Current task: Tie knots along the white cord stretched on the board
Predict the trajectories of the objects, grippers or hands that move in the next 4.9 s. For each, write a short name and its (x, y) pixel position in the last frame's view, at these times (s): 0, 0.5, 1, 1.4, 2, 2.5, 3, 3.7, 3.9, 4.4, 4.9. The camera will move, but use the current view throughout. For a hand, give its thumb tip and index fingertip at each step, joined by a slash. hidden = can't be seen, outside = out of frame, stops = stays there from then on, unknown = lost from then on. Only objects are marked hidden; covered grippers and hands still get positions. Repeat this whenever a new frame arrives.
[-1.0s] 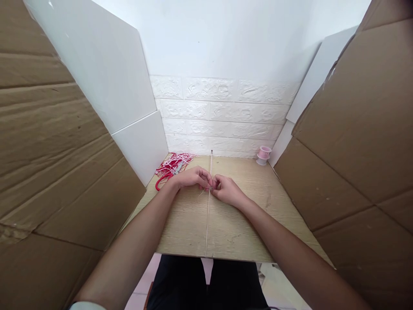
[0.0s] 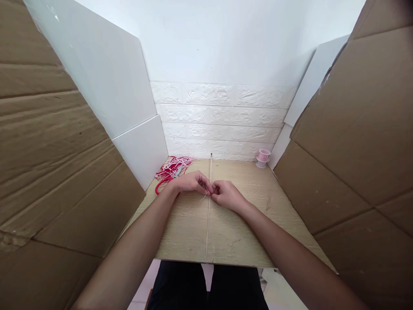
left hand: (207, 195)/(213, 194) (210, 195)/(211, 194) (209, 197)/(209, 196) (209, 198)/(207, 198) stops
right hand: (212, 195)/(214, 196) (212, 194)/(214, 196) (215, 195)/(215, 195) (218, 195)/(218, 195) (220, 193)/(221, 194) (218, 192)/(223, 194) (219, 190)/(223, 193) (218, 189)/(216, 198) (215, 197)/(217, 199) (215, 198)/(214, 194) (217, 197)/(215, 196)

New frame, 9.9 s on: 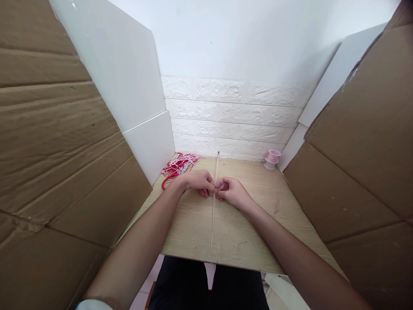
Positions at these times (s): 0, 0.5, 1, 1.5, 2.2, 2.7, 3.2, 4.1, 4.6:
left hand: (214, 193)/(213, 193) (214, 194)/(216, 186) (214, 195)/(217, 184) (213, 194)/(216, 182) (213, 192)/(214, 186) (218, 193)/(210, 194) stops
right hand: (217, 196)/(216, 190) (215, 195)/(216, 190) (214, 194)/(215, 192) (214, 193)/(216, 194) (217, 194)/(216, 195) (218, 194)/(217, 194) (220, 198)/(217, 193) (219, 199)/(220, 197) (221, 199)/(225, 202)

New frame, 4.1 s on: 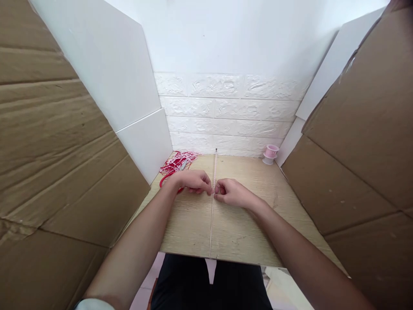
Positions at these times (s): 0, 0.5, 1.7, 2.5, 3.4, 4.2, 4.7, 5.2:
left hand: (213, 194)/(208, 195) (210, 192)/(207, 194) (204, 187)/(201, 189) (211, 186)/(212, 186) (213, 191)/(212, 192) (209, 187)/(206, 189) (208, 188)/(211, 187) (211, 191)/(214, 191)
right hand: (217, 196)/(219, 195) (219, 196)/(223, 199) (223, 191)/(227, 194) (217, 185)/(217, 179) (213, 190)/(214, 182) (226, 188)/(218, 182) (225, 187)/(218, 183) (219, 189)/(215, 182)

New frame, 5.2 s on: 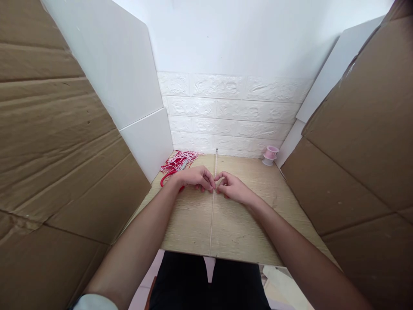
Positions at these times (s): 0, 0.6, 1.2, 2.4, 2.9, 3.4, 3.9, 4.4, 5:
right hand: (219, 189)/(215, 182) (217, 193)/(214, 179) (218, 196)/(213, 182) (220, 195)/(213, 183) (221, 194)/(213, 183) (222, 193)/(214, 183) (217, 193)/(214, 181) (222, 191)/(219, 186) (220, 190)/(220, 191)

